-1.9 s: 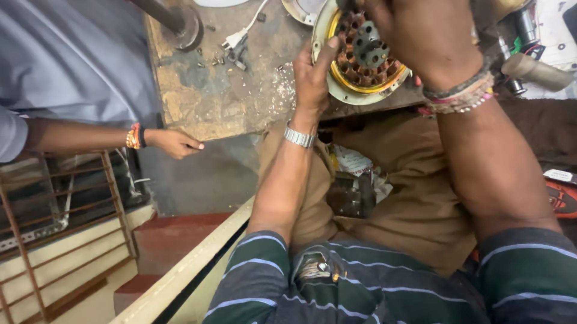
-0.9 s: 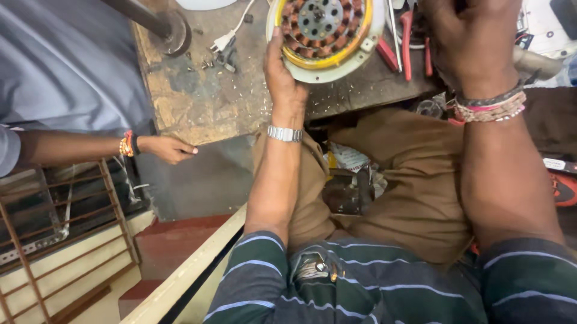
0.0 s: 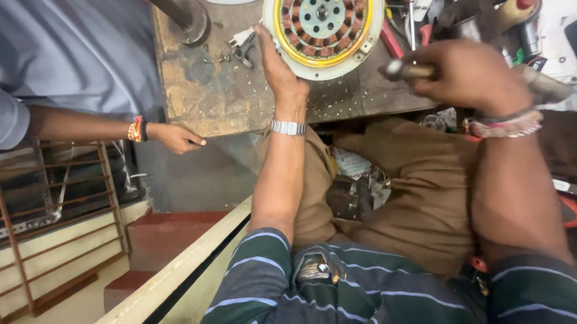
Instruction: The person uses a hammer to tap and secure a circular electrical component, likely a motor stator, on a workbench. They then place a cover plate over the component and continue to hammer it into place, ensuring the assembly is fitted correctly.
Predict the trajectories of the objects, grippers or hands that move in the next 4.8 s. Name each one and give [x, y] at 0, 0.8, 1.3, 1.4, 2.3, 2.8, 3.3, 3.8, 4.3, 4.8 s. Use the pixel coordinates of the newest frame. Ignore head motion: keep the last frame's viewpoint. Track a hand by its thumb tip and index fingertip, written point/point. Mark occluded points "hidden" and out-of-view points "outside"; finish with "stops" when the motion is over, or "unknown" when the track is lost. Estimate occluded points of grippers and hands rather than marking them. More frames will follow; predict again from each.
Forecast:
fan motor housing with copper stator coils: [323, 22] [350, 23] [376, 28] [364, 24] [356, 27] [360, 24] [365, 33] [352, 32] [351, 38] [359, 38]
ball-peen hammer with wooden handle: [424, 71] [409, 91] stops
left hand: [258, 30]/[276, 7] [284, 43]/[300, 3] [297, 20]/[321, 1] [286, 14]/[312, 3] [285, 30]/[311, 11] [288, 31]/[314, 9] [294, 29]/[320, 13] [288, 28]/[311, 16] [294, 32]/[313, 23] [294, 30]/[312, 21]
right hand: [413, 81]/[408, 55] [454, 19]/outside outside outside [369, 48]/[359, 26] [361, 53]/[354, 30] [383, 50]/[364, 35] outside outside outside

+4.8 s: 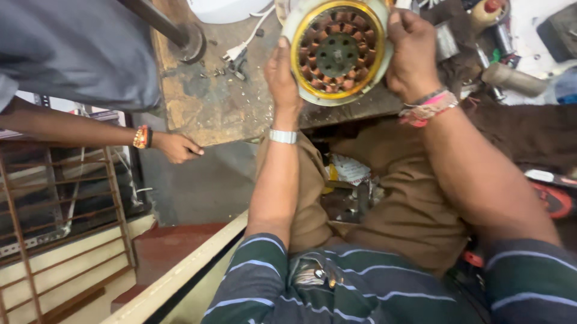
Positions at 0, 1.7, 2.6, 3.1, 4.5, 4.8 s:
fan motor housing with copper stator coils: [337, 50] [296, 81] [296, 81] [296, 81] [324, 92] [326, 87]
right hand: [389, 11]/[378, 15] [387, 87]/[394, 90] [398, 87]/[400, 90] [372, 95]/[371, 79] [379, 66]/[360, 56] [389, 62]/[344, 56]

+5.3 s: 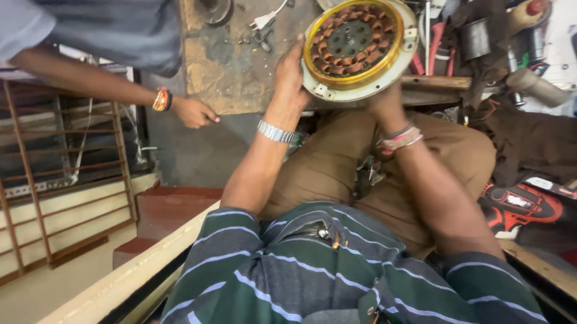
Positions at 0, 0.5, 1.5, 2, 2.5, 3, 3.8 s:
fan motor housing with copper stator coils: [357, 47] [373, 52] [354, 56] [407, 88] [411, 98] [343, 69] [309, 57]
left hand: [300, 37]/[315, 35] [311, 39]/[328, 36] [296, 33]/[312, 31] [384, 118]/[376, 86] [396, 142]/[390, 107] [316, 64]/[310, 62] [282, 43]/[282, 42]
right hand: [365, 75]/[370, 57] [341, 90]/[343, 74] [389, 52]/[375, 45] [462, 44]/[418, 52] [473, 36]/[425, 29] [401, 39]/[370, 47] [426, 52]/[443, 31]

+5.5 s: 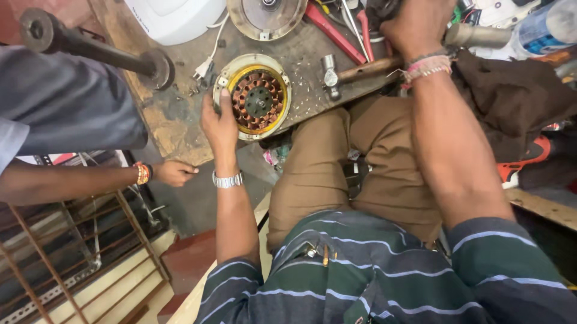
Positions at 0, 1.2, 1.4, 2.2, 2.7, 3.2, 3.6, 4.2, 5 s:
fan motor housing with copper stator coils: [254, 97] [254, 99] [254, 99] [254, 99] [252, 97] [246, 103] [215, 84] [289, 69] [298, 68]
round cream cover plate: [267, 7] [279, 9] [278, 7] [368, 47] [381, 33] [371, 27] [353, 33] [319, 55] [340, 45]
hollow steel cylinder: [383, 9] [315, 46] [315, 46] [315, 46] [315, 46] [315, 46] hidden hidden hidden
left hand: [223, 90]/[216, 84] [248, 8]/[248, 15] [226, 6]/[233, 14] [200, 70]/[204, 74] [234, 90]/[250, 91] [232, 90]/[253, 83] [219, 75]/[240, 59] [263, 60]/[274, 39] [268, 60]/[272, 41]
right hand: [394, 22]/[406, 5] [324, 31]/[323, 14] [324, 25]/[327, 11] [369, 30]/[322, 29] [378, 23]/[334, 17] [375, 27]/[340, 18] [376, 27]/[344, 13] [339, 39]/[298, 31] [352, 30]/[316, 24]

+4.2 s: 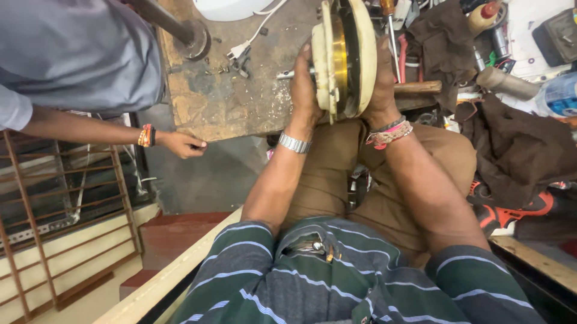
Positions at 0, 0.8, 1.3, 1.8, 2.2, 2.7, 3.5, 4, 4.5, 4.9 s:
fan motor housing with copper stator coils: [330, 63] [339, 64] [339, 64] [342, 71] [342, 71] [341, 72] [337, 74] [341, 75] [335, 73] [339, 77]
round cream cover plate: [362, 56] [378, 54] [377, 54] [374, 64] [375, 67] [377, 69] [368, 69] [374, 71] [367, 70] [372, 73]
left hand: [304, 50]/[318, 34] [309, 52]/[316, 35] [311, 52]/[316, 34] [316, 58]/[314, 30] [317, 62]/[317, 31] [317, 62]/[318, 31] [315, 63]/[315, 30] [315, 65]/[314, 32] [310, 62]/[313, 33] [317, 64]/[317, 31]
right hand: [389, 42]/[348, 28] [396, 42]/[362, 28] [397, 40]/[359, 25] [385, 37]/[345, 28] [384, 37]/[342, 31] [385, 40]/[342, 32] [381, 40]/[338, 32] [381, 44]/[338, 40] [377, 43]/[336, 40] [383, 45]/[339, 41]

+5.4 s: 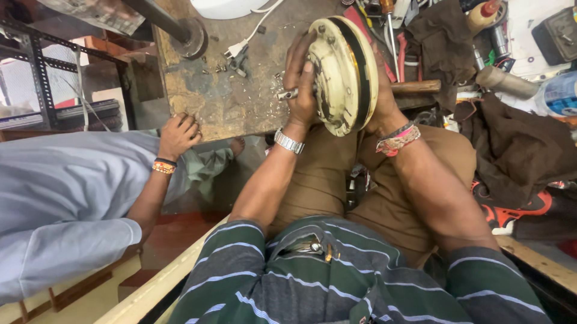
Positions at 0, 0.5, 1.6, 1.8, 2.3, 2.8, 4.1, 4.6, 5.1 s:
fan motor housing with copper stator coils: [334, 77] [325, 73] [335, 74] [334, 73] [333, 76] [334, 77] [334, 74] [314, 64] [286, 59]
round cream cover plate: [370, 72] [363, 67] [370, 70] [368, 69] [363, 69] [365, 73] [362, 72] [341, 60] [317, 53]
left hand: [309, 65]/[312, 33] [299, 58]/[304, 28] [311, 61]/[312, 31] [311, 60]/[312, 29] [310, 62]/[307, 25] [310, 61]/[307, 25] [315, 59]/[308, 22] [295, 44]/[306, 16] [305, 44]/[330, 26]
right hand: [378, 45]/[334, 42] [381, 39]/[340, 37] [381, 40]/[335, 31] [382, 43]/[340, 30] [374, 44]/[332, 45] [374, 44]/[331, 42] [376, 41]/[329, 40] [361, 38]/[329, 38] [324, 48]/[349, 14]

